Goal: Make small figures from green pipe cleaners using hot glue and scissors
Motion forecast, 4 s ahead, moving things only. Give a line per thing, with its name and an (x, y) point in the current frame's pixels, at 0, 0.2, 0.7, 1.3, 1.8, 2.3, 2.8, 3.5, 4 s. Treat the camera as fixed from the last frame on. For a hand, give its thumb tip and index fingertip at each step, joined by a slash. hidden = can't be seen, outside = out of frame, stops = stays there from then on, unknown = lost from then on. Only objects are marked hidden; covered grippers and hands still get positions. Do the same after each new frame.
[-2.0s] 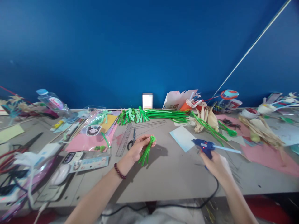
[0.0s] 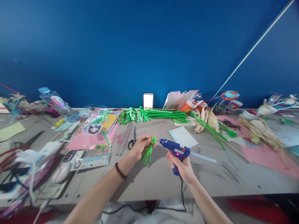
right hand: (169, 153)/(168, 156) (169, 154)/(168, 157) (169, 155)/(170, 162) (168, 155)/(169, 163) (168, 156)/(170, 166) (168, 156)/(168, 163) (167, 158)/(172, 168) (172, 154)/(171, 162) (170, 155)/(171, 162)

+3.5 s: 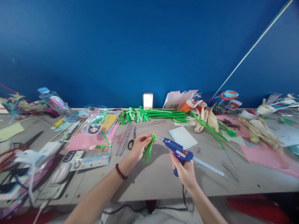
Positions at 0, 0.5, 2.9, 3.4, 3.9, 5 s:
green pipe cleaner bundle with coiled head: (150, 146) (151, 146) (124, 157) (124, 162) (115, 164) (133, 157)
blue hot glue gun: (180, 152) (178, 152) (205, 147) (200, 143) (186, 167) (193, 143)
left hand: (152, 138)/(151, 135) (152, 139)/(151, 137) (126, 157)/(124, 150) (122, 154)/(120, 150) (112, 157)/(109, 152) (133, 148)/(132, 144)
right hand: (172, 154)/(171, 161) (170, 155)/(171, 162) (197, 158)/(197, 152) (196, 151)/(197, 146) (203, 181)/(185, 164) (194, 150)/(195, 146)

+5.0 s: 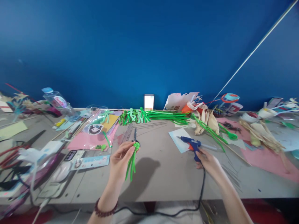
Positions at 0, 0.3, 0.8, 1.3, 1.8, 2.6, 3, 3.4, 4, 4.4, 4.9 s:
green pipe cleaner bundle with coiled head: (133, 157) (134, 157) (136, 156) (150, 147) (148, 147) (149, 150) (149, 150) (148, 149) (148, 148) (147, 147) (148, 146)
left hand: (133, 149)/(132, 145) (134, 148)/(133, 144) (138, 146)/(137, 143) (155, 137)/(154, 136) (150, 138)/(151, 136) (153, 141)/(154, 141) (152, 140)/(154, 139) (153, 140)/(155, 140) (152, 139)/(153, 142) (152, 140)/(153, 136) (153, 140)/(152, 137)
right hand: (195, 152)/(195, 148) (194, 156)/(195, 152) (192, 156)/(194, 157) unknown

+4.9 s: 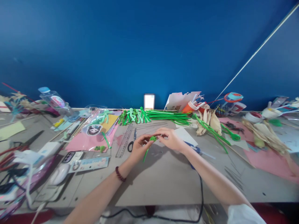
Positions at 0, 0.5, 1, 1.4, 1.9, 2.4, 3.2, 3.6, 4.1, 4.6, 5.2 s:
green pipe cleaner bundle with coiled head: (148, 147) (147, 142) (147, 141) (147, 141) (148, 140) (149, 139) (148, 149) (150, 149) (153, 139) (154, 130) (156, 130)
left hand: (153, 141)/(153, 138) (151, 141)/(150, 138) (152, 141)/(152, 136) (151, 141)/(149, 137) (151, 141)/(151, 139) (152, 140)/(152, 138) (152, 141)/(155, 143) (154, 142)/(155, 139) (157, 134)/(158, 132) (156, 131)/(158, 127) (153, 135)/(158, 133)
right hand: (158, 136)/(151, 135) (160, 137)/(152, 138) (156, 139)/(155, 138) (153, 140)/(149, 135) (154, 139)/(150, 136) (154, 138)/(150, 136) (155, 141)/(152, 138) (155, 136)/(153, 136) (158, 131)/(155, 128) (161, 129)/(158, 126) (160, 131)/(158, 127)

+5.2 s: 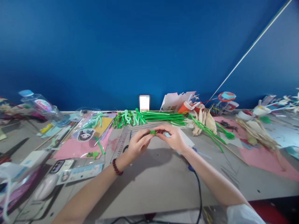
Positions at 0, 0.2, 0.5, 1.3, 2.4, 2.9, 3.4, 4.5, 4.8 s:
green pipe cleaner bundle with coiled head: (151, 133) (150, 134) (150, 135) (153, 138) (152, 137) (153, 137) (149, 139) (150, 141) (149, 141)
left hand: (149, 139)/(154, 136) (148, 140)/(154, 137) (148, 142)/(154, 139) (150, 143)/(157, 143) (150, 143)/(156, 141) (150, 142)/(155, 140) (150, 140)/(154, 138) (155, 135)/(154, 130) (154, 134)/(153, 130)
right hand: (156, 134)/(153, 129) (156, 134)/(153, 130) (156, 135)/(154, 132) (157, 133)/(157, 135) (157, 133)/(157, 135) (158, 133)/(157, 136) (157, 139)/(154, 134) (157, 132)/(156, 131) (158, 131)/(158, 133)

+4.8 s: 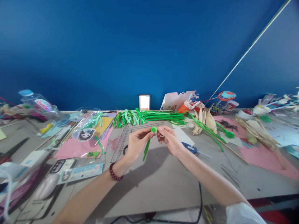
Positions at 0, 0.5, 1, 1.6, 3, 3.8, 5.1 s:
green pipe cleaner bundle with coiled head: (149, 141) (149, 141) (149, 133) (153, 131) (145, 144) (145, 142) (146, 148)
left hand: (154, 134)/(153, 130) (154, 134)/(154, 130) (154, 134)/(154, 128) (153, 134)/(154, 128) (142, 130)/(160, 132) (148, 134)/(158, 123) (152, 144)/(158, 126)
right hand: (158, 130)/(158, 133) (158, 130)/(157, 132) (157, 131)/(155, 128) (156, 133)/(156, 128) (154, 138)/(149, 138) (163, 125)/(163, 126) (157, 135)/(153, 132)

